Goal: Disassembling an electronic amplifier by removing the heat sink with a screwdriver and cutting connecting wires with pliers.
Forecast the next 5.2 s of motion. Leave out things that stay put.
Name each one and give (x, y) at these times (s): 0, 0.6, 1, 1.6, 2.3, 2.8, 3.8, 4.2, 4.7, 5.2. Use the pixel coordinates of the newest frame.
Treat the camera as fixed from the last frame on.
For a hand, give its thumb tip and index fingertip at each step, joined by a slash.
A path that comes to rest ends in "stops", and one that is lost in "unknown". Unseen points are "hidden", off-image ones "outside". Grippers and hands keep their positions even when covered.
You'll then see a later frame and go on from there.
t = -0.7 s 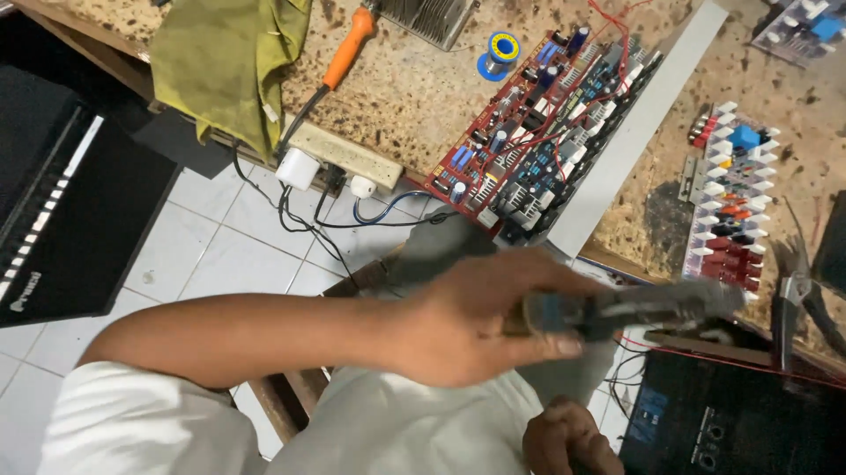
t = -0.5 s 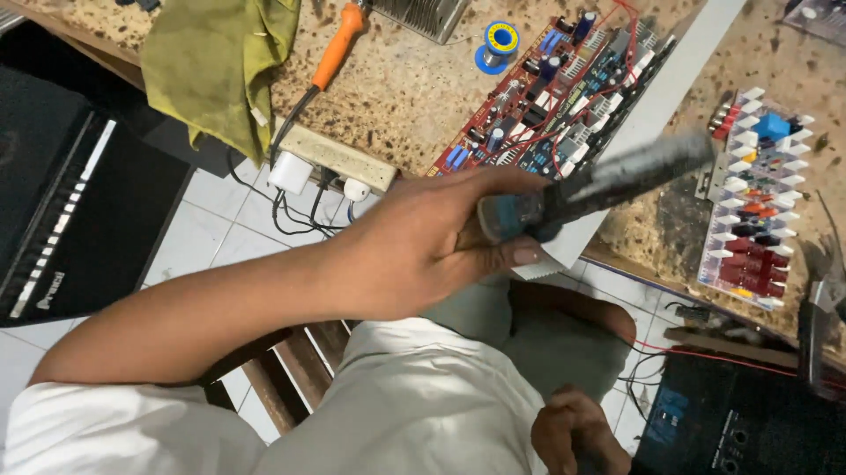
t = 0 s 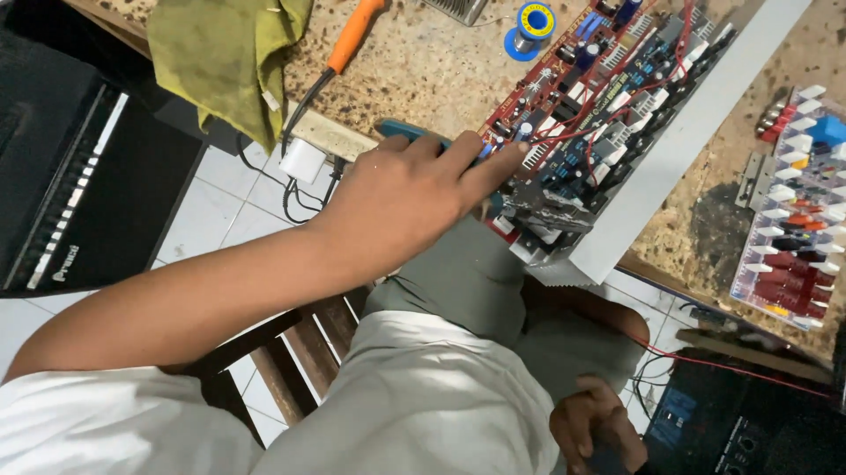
blue-handled pliers: (500, 193) (493, 170) (505, 162) (516, 161) (511, 167) (499, 161) (510, 163) (505, 162) (506, 164) (495, 168)
black-handled screwdriver: (603, 455) (594, 454) (598, 448) (656, 387) (673, 390) (662, 379) (653, 371) (650, 363) (649, 362) (651, 355)
left hand: (437, 170)/(506, 147) (513, 152)/(508, 140) (516, 115)/(495, 133) (501, 116)/(506, 125) (482, 107)/(484, 126) (494, 106)/(537, 97) (524, 102)/(529, 102) (531, 118)/(531, 100) (495, 118)/(493, 138) (464, 172)/(481, 138)
right hand: (620, 406)/(580, 377) (612, 404)/(569, 372) (611, 396)/(573, 367) (664, 423)/(625, 393) (657, 418)/(631, 391) (650, 405)/(626, 382) (638, 401)/(615, 372) (637, 395)/(614, 367) (635, 392)/(613, 364) (634, 388)/(614, 357)

